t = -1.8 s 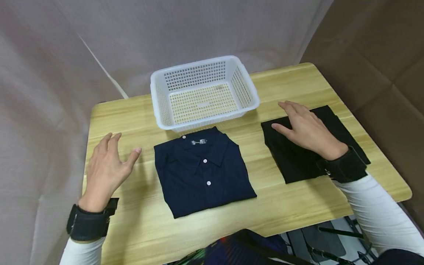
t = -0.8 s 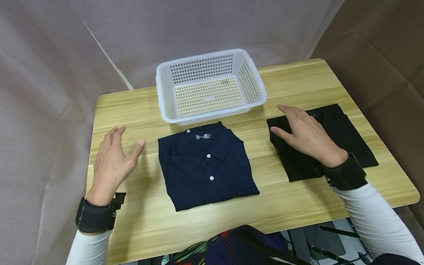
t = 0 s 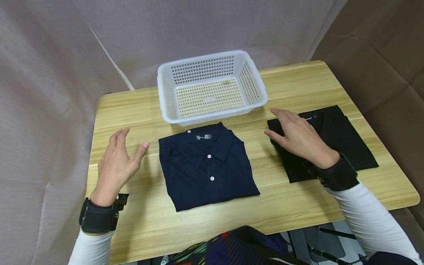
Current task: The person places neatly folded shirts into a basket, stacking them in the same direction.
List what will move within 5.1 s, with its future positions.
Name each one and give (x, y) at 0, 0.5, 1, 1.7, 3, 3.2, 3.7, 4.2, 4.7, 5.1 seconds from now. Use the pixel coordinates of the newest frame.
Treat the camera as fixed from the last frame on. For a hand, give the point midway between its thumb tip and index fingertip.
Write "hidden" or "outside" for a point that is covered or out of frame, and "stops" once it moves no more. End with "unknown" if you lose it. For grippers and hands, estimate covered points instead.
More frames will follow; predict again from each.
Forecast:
left hand: (145, 135) (147, 136) (150, 138) (154, 141) (163, 148) (164, 148) (168, 150) (171, 153) (173, 155) (175, 155)
right hand: (275, 121) (270, 123) (262, 126) (256, 129) (253, 134) (251, 135) (248, 137) (246, 140) (245, 141) (244, 143)

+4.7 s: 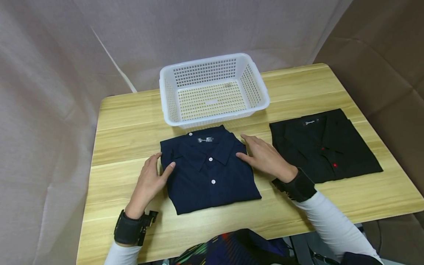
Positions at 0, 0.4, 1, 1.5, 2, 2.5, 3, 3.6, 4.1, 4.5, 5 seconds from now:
left hand: (174, 158) (176, 157) (174, 157) (176, 156) (183, 158) (188, 160) (190, 162) (191, 165) (189, 162) (189, 160) (191, 157)
right hand: (247, 144) (245, 145) (245, 146) (246, 144) (241, 148) (234, 152) (231, 155) (230, 155) (233, 154) (235, 152) (240, 149)

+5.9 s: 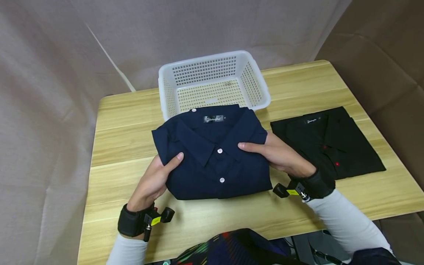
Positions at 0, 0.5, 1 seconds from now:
navy folded shirt with white buttons: (215, 153) (215, 143) (216, 133)
left hand: (192, 148) (191, 138) (192, 129)
right hand: (246, 141) (247, 130) (248, 119)

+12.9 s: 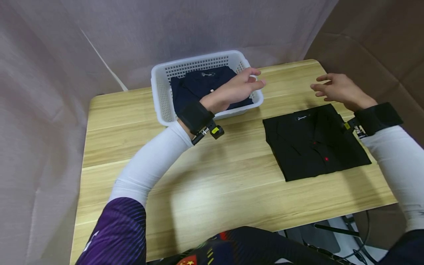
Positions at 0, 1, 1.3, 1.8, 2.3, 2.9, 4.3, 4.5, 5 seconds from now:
black folded shirt with red buttons: (315, 143) (315, 143) (315, 143) (315, 143) (315, 143) (315, 143) (309, 146) stops

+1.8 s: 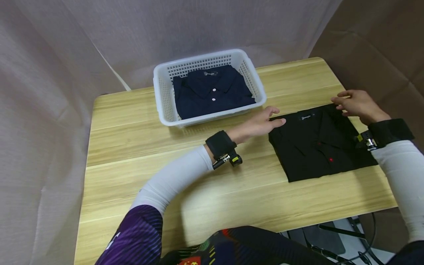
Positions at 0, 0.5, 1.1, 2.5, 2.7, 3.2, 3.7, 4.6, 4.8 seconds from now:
black folded shirt with red buttons: (320, 143) (320, 143) (320, 143) (312, 147) (311, 148) (310, 149) (309, 144) (313, 138) (316, 136)
left hand: (288, 115) (286, 121) (280, 127) (294, 134) (292, 137) (279, 136) (281, 130) (292, 126) (293, 124)
right hand: (342, 97) (343, 101) (347, 106) (329, 125) (327, 126) (328, 131) (328, 127) (339, 118) (341, 115)

